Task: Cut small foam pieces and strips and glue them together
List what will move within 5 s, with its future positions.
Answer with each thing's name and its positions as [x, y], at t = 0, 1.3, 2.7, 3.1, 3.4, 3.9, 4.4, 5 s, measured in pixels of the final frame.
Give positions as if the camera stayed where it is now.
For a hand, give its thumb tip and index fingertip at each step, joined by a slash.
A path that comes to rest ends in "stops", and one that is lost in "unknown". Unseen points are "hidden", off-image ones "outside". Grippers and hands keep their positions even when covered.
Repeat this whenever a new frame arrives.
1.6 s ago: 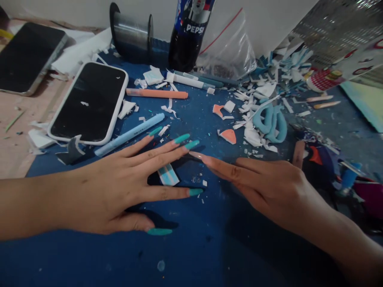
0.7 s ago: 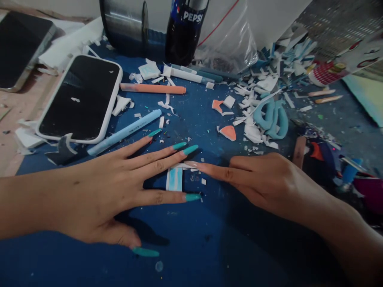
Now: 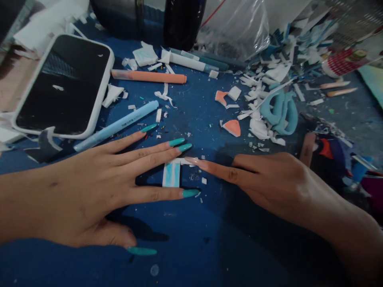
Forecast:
green-handled craft knife: hidden hidden hidden hidden [232, 167] [222, 166] [225, 166] hidden
left hand: [142, 237]/[185, 193] [140, 235]/[186, 194] [143, 237]/[182, 188] [142, 233]/[182, 189] [144, 235]/[183, 191] [142, 225]/[181, 189] [139, 230]/[183, 190] [140, 228]/[184, 189]
right hand: [241, 167]/[199, 157] [239, 168]/[199, 157] [236, 168]/[193, 157] [237, 168]/[196, 158] [244, 164]/[197, 156] [229, 166]/[197, 155] [231, 168]/[194, 161] [241, 169]/[195, 157]

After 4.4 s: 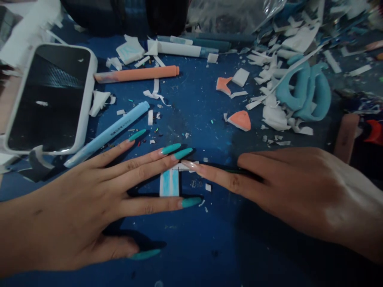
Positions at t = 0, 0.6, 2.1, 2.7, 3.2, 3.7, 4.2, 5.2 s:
green-handled craft knife: [230, 170] hidden [227, 141] [266, 119] [307, 129] [257, 155] [245, 159] hidden
white foam rectangle with blue stripes: [169, 183] [169, 182] [167, 178] [164, 175] [149, 181] [157, 189] [154, 186] [163, 169]
small white foam offcut: [189, 167] [189, 167] [206, 138] [214, 115] [210, 157] [194, 116] stops
left hand: [139, 242]/[182, 200] [139, 241]/[182, 199] [141, 242]/[186, 201] [142, 241]/[188, 201] [124, 208]/[143, 186] [137, 195]/[151, 173] [119, 189]/[142, 154] [126, 232]/[170, 193]
right hand: [237, 174]/[194, 164] [249, 176]/[194, 161] [246, 147]/[215, 114] [236, 130]/[260, 150] [249, 148]/[277, 184] [229, 171]/[208, 135] [241, 178]/[236, 178] [240, 188]/[187, 171]

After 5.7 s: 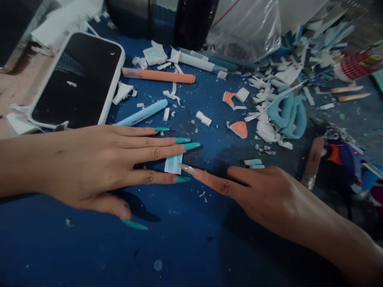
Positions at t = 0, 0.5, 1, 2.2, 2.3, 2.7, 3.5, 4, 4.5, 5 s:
left hand: [133, 216]/[178, 181] [139, 213]/[176, 177] [137, 211]/[177, 177] [138, 211]/[177, 177] [138, 210]/[176, 178] [138, 211]/[181, 184] [138, 208]/[182, 186] [138, 209]/[176, 182] [147, 209]/[173, 178] [139, 211]/[178, 196]
right hand: [239, 181]/[196, 168] [238, 179]/[196, 166] [240, 177]/[195, 166] [236, 176]/[192, 164] [235, 176]/[192, 164] [238, 176]/[194, 163] [236, 171]/[194, 162] [235, 173]/[195, 164] [237, 176]/[195, 166] [260, 177]/[209, 169]

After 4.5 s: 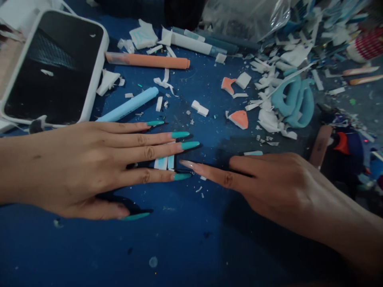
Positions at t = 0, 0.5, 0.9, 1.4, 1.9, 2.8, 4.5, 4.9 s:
green-handled craft knife: hidden hidden [248, 145] [254, 136] [259, 127] [219, 168] [252, 166] [260, 162]
white foam rectangle with blue stripes: [163, 160] [163, 160] [168, 157] [173, 156] hidden [196, 214] [180, 192] [181, 195]
thin light blue foam strip: [171, 161] [171, 160] hidden hidden hidden hidden hidden [249, 169]
left hand: [139, 207]/[168, 173] [132, 209]/[172, 192] [141, 180]/[172, 178] [167, 164]/[195, 105] unknown
right hand: [236, 169]/[190, 160] [261, 170]/[205, 163] [241, 157]/[217, 133] [283, 135]/[247, 88] [270, 139]/[234, 125] [191, 234]/[215, 208] [246, 172]/[267, 185] [260, 178]/[264, 160]

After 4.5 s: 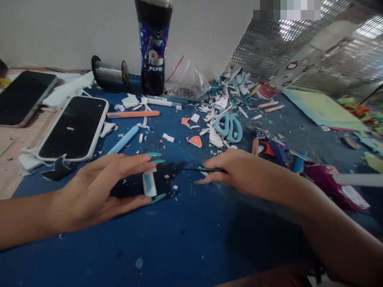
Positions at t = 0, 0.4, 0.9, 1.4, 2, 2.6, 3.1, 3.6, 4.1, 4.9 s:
green-handled craft knife: [203, 169] [209, 166] [206, 168] [192, 147] [192, 158] [216, 147] [218, 153] [198, 151] [183, 154] hidden
white foam rectangle with blue stripes: [150, 183] [149, 184] [149, 185] [150, 185] [149, 187] [148, 174] [148, 172] [147, 173] [147, 177] [148, 182]
thin light blue foam strip: hidden [205, 172] [203, 173] [184, 162] [181, 165] [208, 156] stops
left hand: [143, 191]/[153, 152] [145, 194]/[152, 150] [142, 191]/[154, 159] [145, 196]/[154, 153] [145, 196]/[157, 158] [145, 185]/[151, 147] [149, 184]/[152, 146] [146, 181]/[152, 141] [121, 234]/[155, 192] [134, 220]/[155, 194]
right hand: [198, 173]/[217, 181] [210, 177]/[212, 165] [204, 177]/[206, 166] [185, 161]/[185, 155] [191, 174]/[186, 159] [214, 160]/[212, 149] [220, 162]/[213, 153] [199, 158]/[190, 148] [202, 165]/[170, 139] [197, 175]/[161, 167]

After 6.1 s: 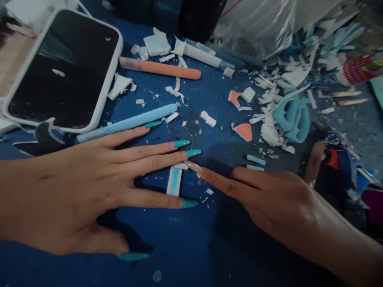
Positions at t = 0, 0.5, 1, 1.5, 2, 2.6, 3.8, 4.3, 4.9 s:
green-handled craft knife: hidden hidden hidden hidden [223, 181] [204, 176] [211, 179] [216, 176] [225, 160]
left hand: [166, 235]/[186, 201] [166, 233]/[183, 202] [136, 253]/[182, 200] [134, 249]/[190, 206] [134, 244]/[187, 202] [135, 243]/[190, 201] [135, 241]/[187, 199] [136, 246]/[188, 196] [139, 230]/[195, 205]
right hand: [245, 185]/[200, 166] [246, 182]/[200, 164] [242, 182]/[199, 167] [239, 186]/[201, 167] [243, 188]/[221, 152] [252, 194]/[212, 168] [252, 188]/[213, 172] [275, 195]/[224, 171] [265, 173]/[242, 156]

